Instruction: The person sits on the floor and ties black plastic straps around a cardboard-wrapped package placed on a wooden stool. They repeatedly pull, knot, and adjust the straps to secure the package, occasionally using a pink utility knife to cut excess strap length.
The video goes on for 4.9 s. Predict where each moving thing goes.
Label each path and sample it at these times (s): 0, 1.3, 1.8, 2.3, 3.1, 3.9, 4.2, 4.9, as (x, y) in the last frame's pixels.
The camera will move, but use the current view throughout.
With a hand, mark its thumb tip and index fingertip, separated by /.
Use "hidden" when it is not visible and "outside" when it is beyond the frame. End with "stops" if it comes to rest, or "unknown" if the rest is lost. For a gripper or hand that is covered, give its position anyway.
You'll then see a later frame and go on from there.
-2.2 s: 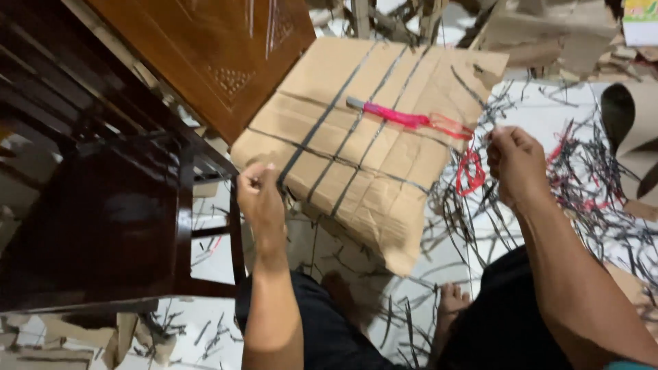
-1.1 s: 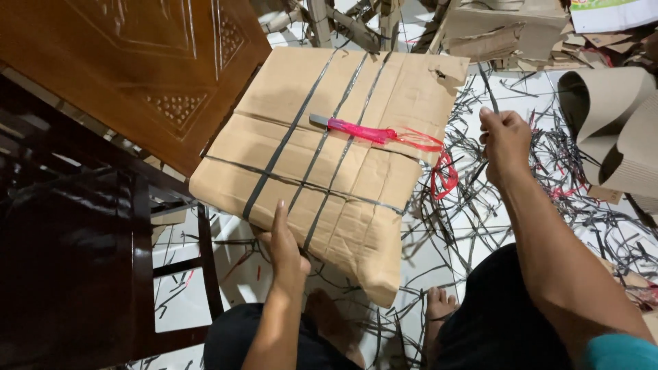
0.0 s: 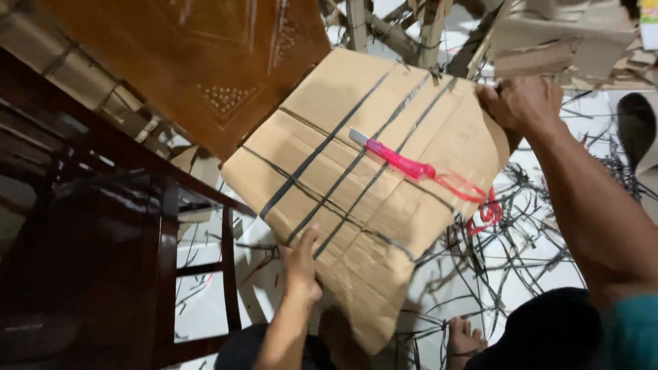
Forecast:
wooden chair with cardboard-wrapped seat: (360, 175) (401, 163) stops
short black plastic strap: (489, 86) hidden (533, 242) (548, 220) outside (532, 255) (465, 241) (468, 192)
pink utility knife with red string: (393, 157) (398, 181) stops
left hand: (315, 227)/(304, 231) (472, 258)/(445, 208) (504, 297)/(515, 322) (423, 259)/(433, 283) (420, 292)/(411, 277) (434, 316)/(423, 303) (491, 328)/(482, 292) (502, 235)/(519, 219)
right hand: (479, 84)/(506, 109) outside/(635, 294) (555, 178)/(533, 195) outside/(649, 181) outside (538, 256)/(537, 281) (540, 215)/(545, 179) (607, 295)/(600, 260)

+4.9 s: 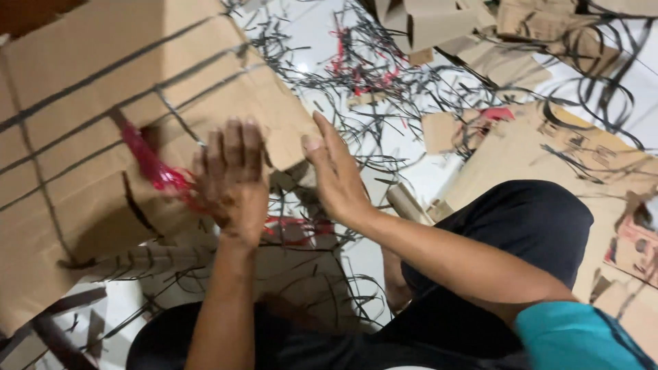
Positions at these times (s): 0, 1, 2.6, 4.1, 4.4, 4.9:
long black plastic strap: hidden (585, 111) (568, 68) (288, 238) (285, 240) (285, 218)
left hand: (260, 142)/(249, 119) (291, 163)/(259, 134) (311, 133)/(266, 123) (263, 217)/(270, 225) (300, 217)/(302, 227) (303, 219)/(309, 216)
right hand: (308, 138)/(313, 110) (371, 201)/(372, 202) (518, 96)/(509, 99) (338, 221)/(338, 216) (309, 211)/(294, 209) (308, 212)/(303, 213)

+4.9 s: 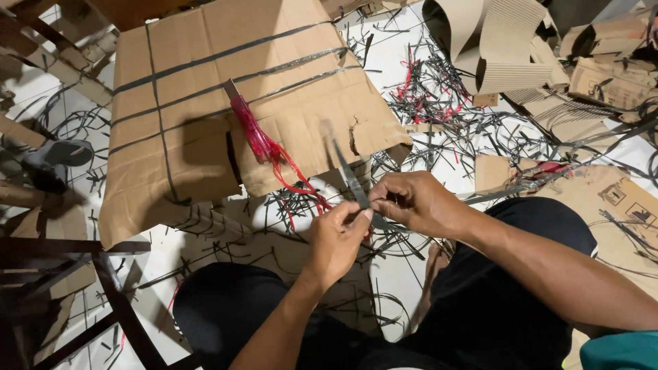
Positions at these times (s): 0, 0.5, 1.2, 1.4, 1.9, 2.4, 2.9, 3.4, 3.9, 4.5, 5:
long black plastic strap: (365, 203) (371, 209) (426, 233) (396, 223) (383, 209) (387, 199) (415, 185) (436, 211) (471, 195) (420, 160) (446, 173)
left hand: (366, 215)/(370, 215) (365, 216)/(367, 212) (316, 240)/(317, 240) (349, 242)/(352, 232) (388, 220)/(383, 213) (388, 207)/(386, 211) (391, 209)/(392, 219) (358, 253)/(372, 245) (439, 219)/(421, 182) (394, 141)/(413, 140) (428, 187)/(434, 190)
right hand: (377, 207)/(372, 208) (381, 213)/(380, 211) (444, 228)/(434, 224) (415, 230)/(413, 238) (394, 215)/(402, 221) (399, 209)/(396, 213) (449, 144)/(444, 145) (539, 108)/(535, 104) (506, 115)/(506, 117) (433, 164)/(414, 165) (454, 129)/(441, 135)

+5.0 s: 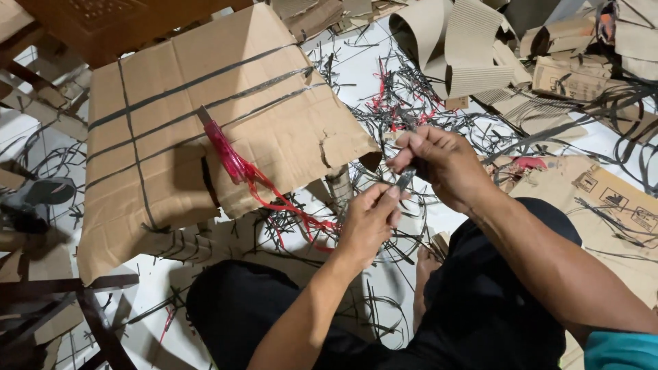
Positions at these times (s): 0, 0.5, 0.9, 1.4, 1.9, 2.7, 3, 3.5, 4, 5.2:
long black plastic strap: (407, 177) (426, 209) (402, 184) (368, 185) (393, 193) (408, 218) (410, 216) (412, 210) (439, 196) (323, 213)
left hand: (397, 192)/(404, 194) (356, 263)/(350, 263) (413, 220)/(411, 192) (365, 196)/(381, 196) (390, 208)/(400, 205) (414, 235)/(399, 199) (412, 229)/(416, 243) (400, 253)/(400, 260) (377, 265)/(380, 267) (289, 204)/(306, 197)
right hand: (413, 134)/(402, 141) (464, 105)/(450, 91) (415, 142)/(395, 130) (381, 168)/(360, 163) (399, 143)/(393, 156) (417, 140)/(412, 148) (408, 140)/(399, 149) (444, 111)/(439, 119) (498, 86)/(498, 98) (351, 243)/(356, 246)

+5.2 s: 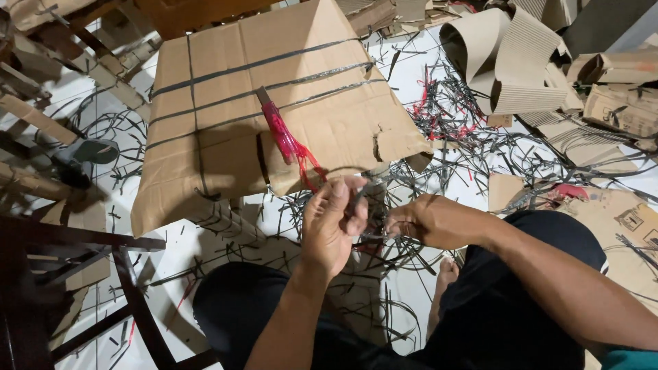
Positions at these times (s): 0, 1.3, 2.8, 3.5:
long black plastic strap: (372, 200) (390, 202) (387, 157) (369, 81)
left hand: (345, 186)/(360, 182) (389, 186)/(398, 191) (332, 185)/(336, 199) (340, 152)/(333, 194)
right hand: (394, 235)/(397, 239) (390, 204)/(396, 230) (439, 123)/(440, 111) (375, 81)/(356, 97)

